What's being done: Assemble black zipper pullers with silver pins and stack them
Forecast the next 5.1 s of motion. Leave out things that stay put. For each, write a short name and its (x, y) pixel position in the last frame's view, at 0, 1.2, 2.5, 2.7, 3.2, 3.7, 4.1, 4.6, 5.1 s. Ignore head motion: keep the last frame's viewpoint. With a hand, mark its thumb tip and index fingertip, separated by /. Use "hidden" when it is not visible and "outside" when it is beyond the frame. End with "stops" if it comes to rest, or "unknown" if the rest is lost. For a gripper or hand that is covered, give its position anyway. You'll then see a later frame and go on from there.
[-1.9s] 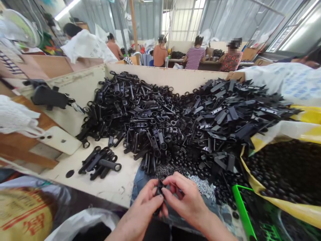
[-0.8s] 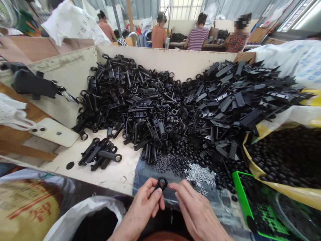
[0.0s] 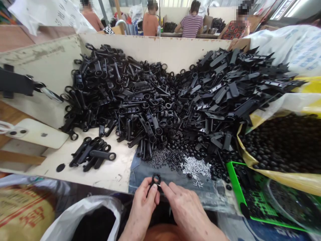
black ring-ended zipper puller: (154, 185) (157, 187) (160, 178) (158, 180) (161, 180) (165, 178) (168, 184) (167, 183) (146, 179)
thin metal pick tool: hidden hidden (161, 211) (153, 221) (155, 229) (166, 221) hidden hidden hidden
flat black cover plate: hidden hidden (162, 178) (160, 182) (163, 185) (164, 180) (166, 187) (164, 186) (147, 179)
left hand: (158, 181)/(158, 181) (158, 187)/(156, 183) (161, 169)/(163, 167) (163, 173)/(163, 173) (165, 178)/(165, 174) (164, 177)/(163, 170) (165, 190)/(159, 166) (168, 189)/(168, 186) (142, 178)/(144, 177)
right hand: (175, 196)/(161, 185) (167, 202)/(163, 201) (168, 196)/(161, 191) (162, 203)/(158, 201) (162, 207)/(159, 206) (167, 206)/(159, 202) (168, 186)/(168, 187) (166, 183)/(166, 184) (155, 183)/(152, 176)

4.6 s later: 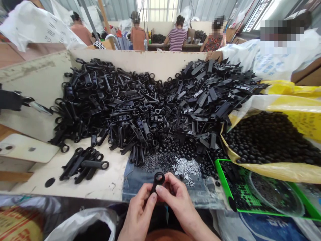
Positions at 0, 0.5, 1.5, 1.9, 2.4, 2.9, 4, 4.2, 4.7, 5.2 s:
black ring-ended zipper puller: (157, 185) (139, 183) (85, 165) (79, 176) stops
black ring-ended zipper puller: hidden hidden hidden hidden (144, 163) (143, 179) (155, 195) (154, 196) (156, 198) (160, 207)
thin metal pick tool: hidden hidden (106, 181) (144, 158) hidden hidden hidden hidden hidden hidden
flat black cover plate: (156, 189) (140, 184) (87, 168) hidden hidden hidden hidden hidden hidden hidden
small round black cap: hidden hidden hidden hidden hidden (160, 153) (157, 187) (157, 188) (159, 191) (164, 202)
left hand: (160, 191)/(161, 189) (135, 184)/(137, 182) (89, 165)/(88, 160) (110, 167)/(105, 155) (146, 165)/(148, 158) (151, 167)/(152, 168) (158, 207)/(162, 189) (159, 210)/(162, 194) (163, 197)/(165, 197) (163, 207)/(170, 199)
right hand: (158, 186)/(158, 187) (147, 187)/(145, 180) (114, 180)/(110, 177) (145, 159)/(142, 156) (159, 153)/(158, 150) (161, 157)/(159, 152) (164, 187)/(158, 186) (165, 188)/(159, 189) (167, 192)/(161, 194) (168, 200)/(166, 184)

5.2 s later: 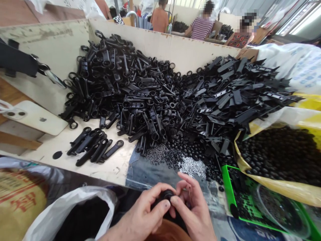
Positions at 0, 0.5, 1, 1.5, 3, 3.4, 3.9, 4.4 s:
black ring-ended zipper puller: (164, 199) (149, 189) (148, 192) (149, 194) (142, 173) (144, 176) (151, 178) (153, 182)
thin metal pick tool: hidden hidden hidden hidden (169, 174) (169, 179) (178, 182) (178, 185)
small round black cap: (168, 195) (153, 183) hidden hidden hidden hidden hidden hidden
left hand: (168, 199)/(174, 193) (156, 196)/(156, 185) (156, 195)/(150, 182) (158, 197)/(150, 185) (157, 170)/(153, 176) (160, 174)/(154, 180) (163, 174)/(158, 181) (165, 177)/(158, 185)
right hand: (174, 195)/(173, 179) (157, 180)/(152, 175) (152, 189)/(149, 179) (154, 192)/(148, 183) (161, 171)/(158, 177) (160, 177)/(157, 183) (166, 180)/(163, 180) (168, 182)/(164, 181)

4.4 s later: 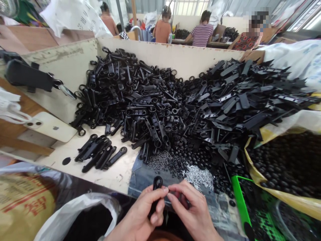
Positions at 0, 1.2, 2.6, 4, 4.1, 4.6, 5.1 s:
black ring-ended zipper puller: (155, 192) (155, 195) (154, 191) (155, 192) (155, 191) (156, 184) (163, 188)
thin metal pick tool: (182, 197) (171, 196) hidden hidden hidden hidden (166, 227)
left hand: (168, 187)/(160, 196) (158, 205)/(163, 197) (158, 191)/(159, 197) (156, 195)/(159, 188) unknown
right hand: (171, 193)/(167, 191) (164, 192)/(162, 195) (171, 198)/(161, 194) (164, 208)/(161, 203) (172, 213)/(166, 209) (223, 153)/(222, 149) (171, 211)/(161, 202)

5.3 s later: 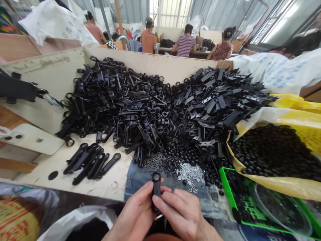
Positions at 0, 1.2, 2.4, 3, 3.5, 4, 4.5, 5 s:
black ring-ended zipper puller: (156, 191) (154, 189) (80, 163) stops
black ring-ended zipper puller: hidden hidden hidden (150, 188) (154, 193) (153, 204) (153, 209) (156, 202)
thin metal pick tool: (159, 217) hidden (149, 159) (170, 137) hidden hidden hidden hidden
small round black cap: hidden hidden hidden hidden (165, 174) (159, 189) (159, 193) (159, 196)
right hand: (166, 206)/(152, 199) (157, 189)/(160, 194) (148, 167)/(150, 178) (170, 138)/(169, 138) (168, 177)/(165, 171) (166, 196)/(159, 185) (166, 197)/(161, 188) (167, 201)/(160, 193)

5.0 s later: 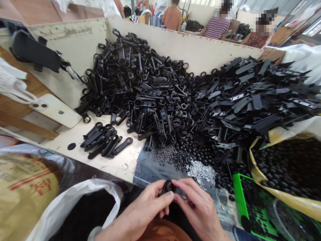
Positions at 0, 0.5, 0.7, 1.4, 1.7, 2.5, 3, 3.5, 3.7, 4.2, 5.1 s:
black ring-ended zipper puller: (166, 191) (166, 192) (165, 191) (167, 193) (165, 200) (155, 193) (157, 196) (156, 195) (158, 194) (157, 163) (150, 171)
left hand: (173, 193)/(175, 189) (173, 193)/(174, 190) (171, 195)/(174, 187) (170, 198)/(174, 193) (158, 201)/(171, 195) (164, 199)/(160, 192) (164, 200)/(160, 193) (164, 197)/(156, 189) (167, 199)/(161, 191) (154, 164)/(158, 167) (154, 171)/(152, 178)
right hand: (177, 192)/(171, 183) (175, 196)/(172, 188) (176, 192)/(172, 187) (176, 193)/(179, 180) (168, 200)/(165, 187) (161, 188)/(156, 180) (164, 194)/(159, 181) (165, 196)/(159, 180) (166, 197)/(159, 179) (167, 167)/(165, 171) (161, 172)/(158, 175)

